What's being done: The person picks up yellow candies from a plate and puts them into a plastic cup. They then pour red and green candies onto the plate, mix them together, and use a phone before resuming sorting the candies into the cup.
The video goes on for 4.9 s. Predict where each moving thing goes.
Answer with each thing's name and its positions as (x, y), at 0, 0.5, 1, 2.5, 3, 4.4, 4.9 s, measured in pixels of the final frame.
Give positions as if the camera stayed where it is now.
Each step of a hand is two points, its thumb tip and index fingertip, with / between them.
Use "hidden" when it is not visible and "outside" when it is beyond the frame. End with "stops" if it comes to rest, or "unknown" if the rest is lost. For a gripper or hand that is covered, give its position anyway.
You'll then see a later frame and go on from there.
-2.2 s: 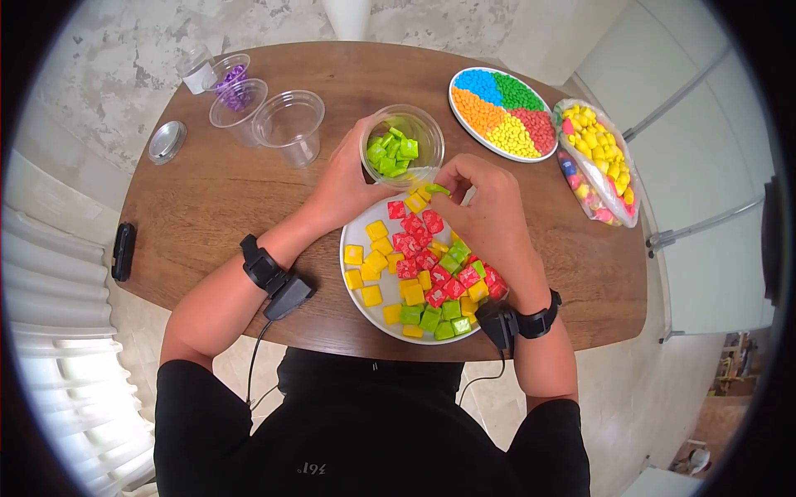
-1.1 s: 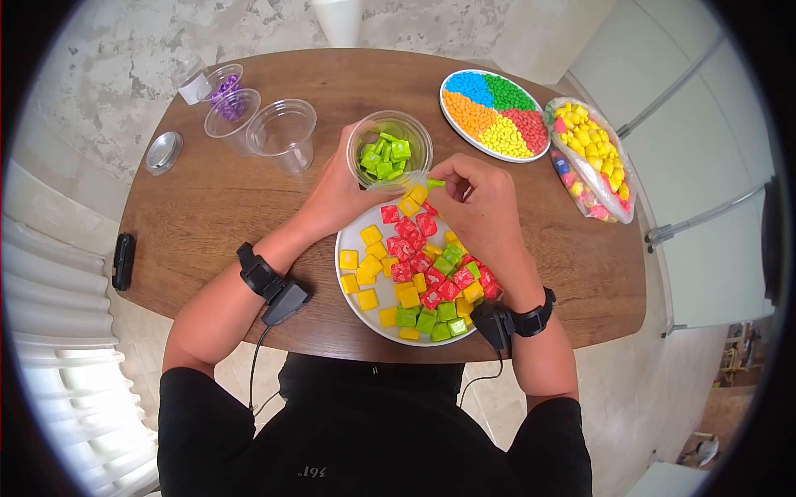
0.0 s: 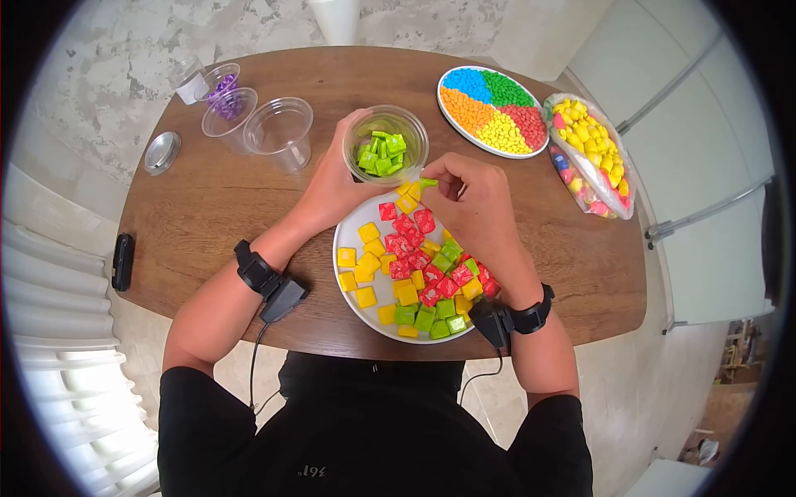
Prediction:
green wrapped square candy: (428, 183) (429, 179) (421, 189) hidden hidden (424, 215) (419, 212)
right hand: (426, 192)/(430, 181) (426, 191)/(429, 178) (425, 200)/(425, 187) (399, 217)/(398, 184) (428, 211)/(438, 212) (421, 227)/(429, 211) (418, 224)/(426, 209)

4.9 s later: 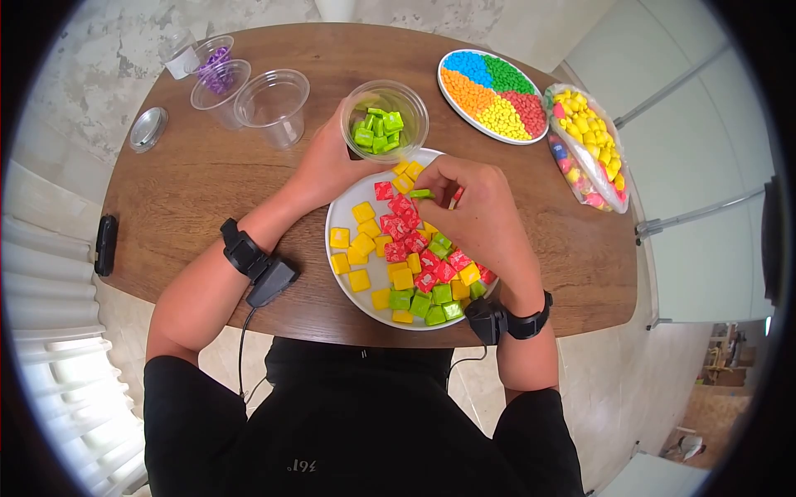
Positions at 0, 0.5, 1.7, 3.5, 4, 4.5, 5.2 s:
green wrapped square candy: (420, 194) (419, 191) (418, 190) (416, 188) (418, 187) (423, 181) (434, 168)
right hand: (418, 206)/(427, 191) (416, 205)/(427, 188) (415, 204)/(424, 187) (415, 204)/(428, 188) (417, 201)/(424, 184) (424, 195)/(430, 180) (434, 181)/(441, 174)

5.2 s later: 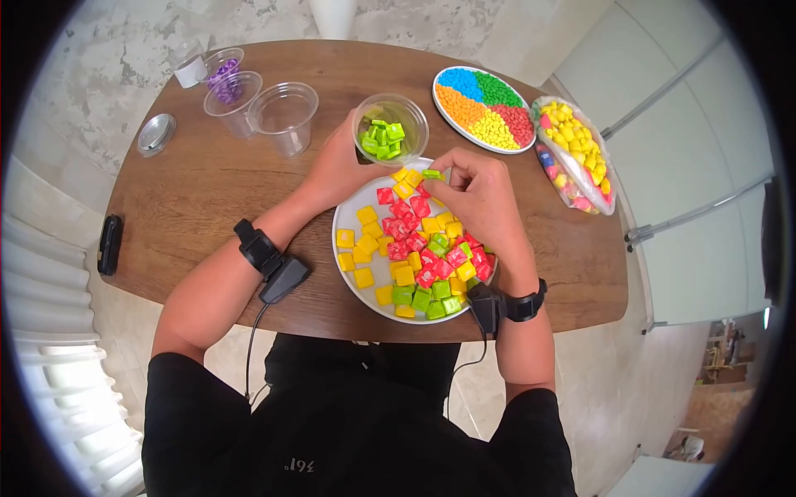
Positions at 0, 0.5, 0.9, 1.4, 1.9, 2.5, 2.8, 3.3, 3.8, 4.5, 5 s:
green wrapped square candy: (432, 174) (436, 171) (449, 163) (434, 171) (425, 168) (422, 161) (423, 204) (423, 204) (423, 185) (431, 165) (427, 175)
right hand: (432, 186)/(437, 179) (436, 181)/(442, 175) (448, 173)/(455, 166) (431, 182)/(439, 173) (429, 178)/(428, 165) (425, 173)/(435, 175) (429, 172)/(441, 184) (425, 208)/(432, 199) (420, 200)/(429, 186) (428, 172)/(440, 172) (425, 187)/(452, 201)

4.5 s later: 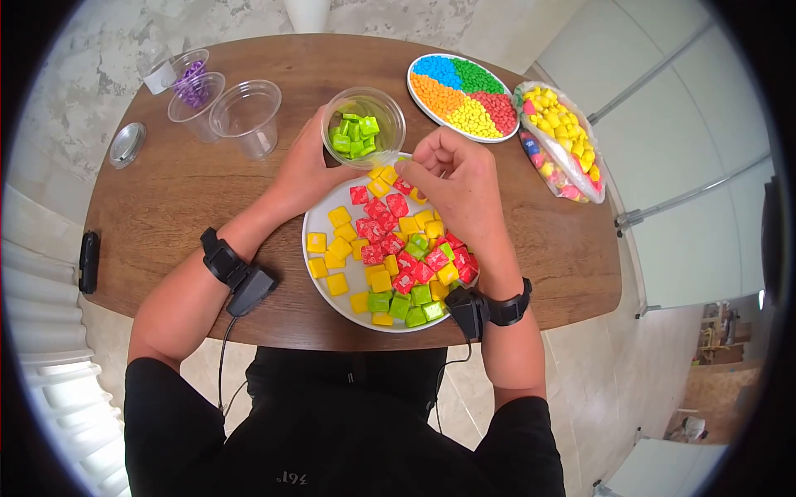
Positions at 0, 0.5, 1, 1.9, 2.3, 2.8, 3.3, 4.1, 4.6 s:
green wrapped square candy: (403, 160) (399, 171) (395, 181) (395, 172) stops
right hand: (400, 168)/(414, 167) (397, 184)/(428, 198) (395, 193)/(421, 195) (397, 187)/(426, 197) (396, 180)/(421, 190) unknown

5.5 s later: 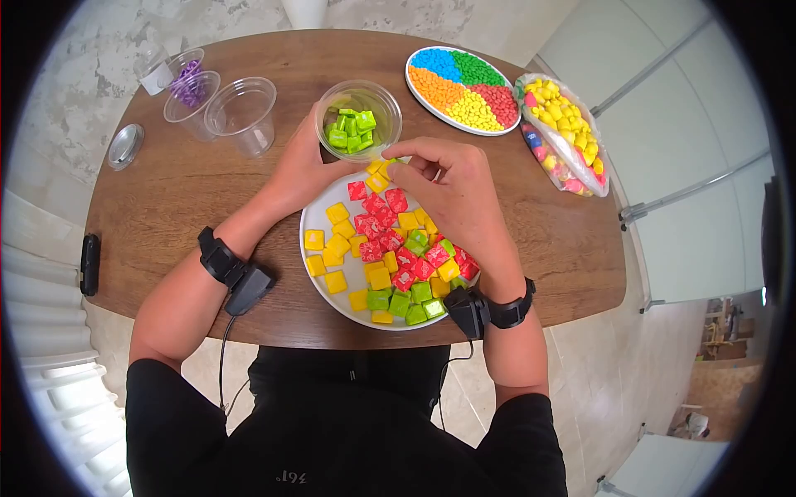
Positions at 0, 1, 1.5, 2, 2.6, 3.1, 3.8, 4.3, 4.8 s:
green wrapped square candy: (393, 162) (391, 163) (391, 164) (389, 164) (387, 165) (392, 173) (391, 175) stops

